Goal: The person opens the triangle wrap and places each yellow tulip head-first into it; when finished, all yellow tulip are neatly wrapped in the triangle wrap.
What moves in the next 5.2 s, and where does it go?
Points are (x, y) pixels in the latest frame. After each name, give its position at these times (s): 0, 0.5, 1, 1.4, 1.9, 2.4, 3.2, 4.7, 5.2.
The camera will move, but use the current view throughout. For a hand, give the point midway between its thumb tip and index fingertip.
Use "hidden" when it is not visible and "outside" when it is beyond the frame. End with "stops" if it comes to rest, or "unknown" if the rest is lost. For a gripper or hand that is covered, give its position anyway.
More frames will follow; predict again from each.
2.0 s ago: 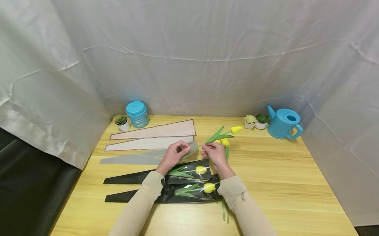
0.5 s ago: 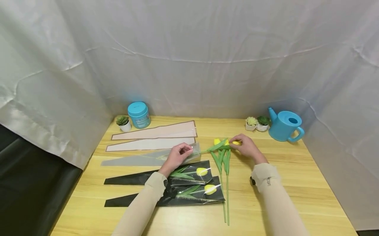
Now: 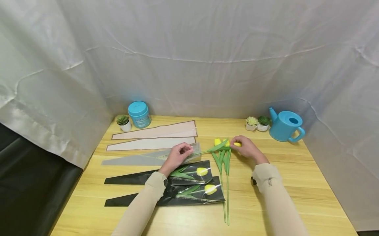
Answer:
yellow tulip with green stem: (213, 149) (211, 145) (206, 147) (203, 149) (200, 149) (199, 149) (196, 151) (190, 153) (187, 154)
right hand: (232, 146) (231, 141) (225, 144) (220, 146) (216, 147) (217, 147) (211, 149) (212, 148) (208, 149)

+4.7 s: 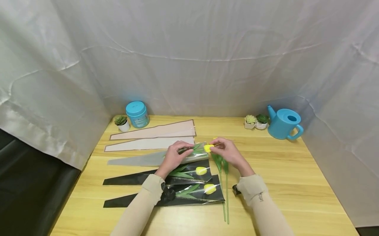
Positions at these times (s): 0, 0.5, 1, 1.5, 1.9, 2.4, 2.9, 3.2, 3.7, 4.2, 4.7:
yellow tulip with green stem: (189, 152) (186, 153) (183, 155) (180, 156) (178, 157) stops
left hand: (195, 148) (197, 149) (198, 149) (195, 150) (193, 150) (191, 152) (191, 154) (191, 155) (192, 155) (194, 151) (190, 141)
right hand: (211, 147) (207, 148) (203, 152) (205, 152) (219, 152) (234, 161) (234, 170) (232, 173) (229, 175) stops

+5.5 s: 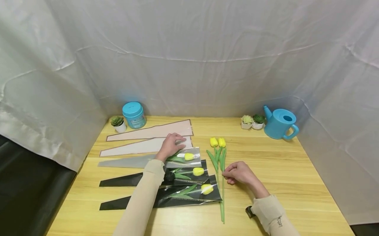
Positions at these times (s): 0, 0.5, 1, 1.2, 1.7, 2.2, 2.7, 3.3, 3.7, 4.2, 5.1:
yellow tulip with green stem: (223, 172) (223, 172) (223, 172) (223, 172) (223, 172) (224, 173) (224, 173) (226, 172) (229, 169) (232, 163) (236, 154)
right hand: (225, 174) (225, 174) (224, 174) (224, 175) (224, 176) (225, 177) (225, 177) (228, 177) (230, 174) (233, 168) (236, 157)

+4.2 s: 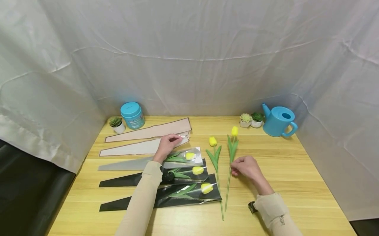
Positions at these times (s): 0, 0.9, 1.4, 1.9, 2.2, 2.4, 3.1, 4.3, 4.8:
yellow tulip with green stem: (232, 162) (235, 152) (238, 149) (241, 143) (244, 138) (246, 136) (237, 131) (219, 131) (213, 133)
white pink-edged triangle flower wrap: (146, 147) (147, 147) (147, 147) (147, 147) (147, 147) (147, 148) (149, 148) (152, 149) (155, 148)
right hand: (232, 167) (236, 155) (239, 151) (241, 144) (242, 140) (243, 138) (233, 132) (216, 132) (210, 135)

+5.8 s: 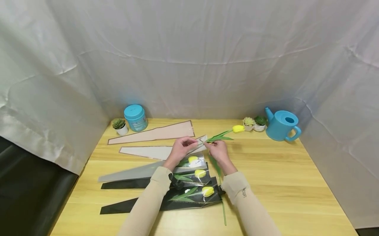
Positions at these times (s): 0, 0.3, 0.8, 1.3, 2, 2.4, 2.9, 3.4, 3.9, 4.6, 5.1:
yellow tulip with green stem: (209, 140) (210, 142) (206, 144) (206, 143) (207, 145) (207, 141) (205, 141) (202, 142) (200, 143) stops
right hand: (205, 144) (206, 146) (218, 141) (232, 130) (229, 141) (230, 137) (227, 137) (223, 137) (219, 139) stops

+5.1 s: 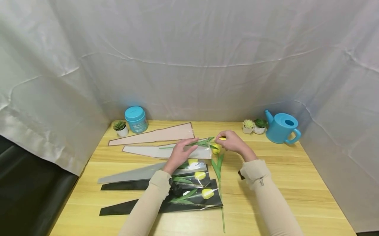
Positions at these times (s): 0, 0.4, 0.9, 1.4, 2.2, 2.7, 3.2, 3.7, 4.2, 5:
yellow tulip with green stem: (198, 144) (198, 146) (195, 146) (193, 147) (191, 148) (189, 148) (186, 148) (184, 149) (181, 150) (175, 150)
right hand: (217, 142) (216, 142) (212, 141) (217, 137) (218, 140) (216, 142) (213, 143) (212, 144) (211, 146) (205, 147)

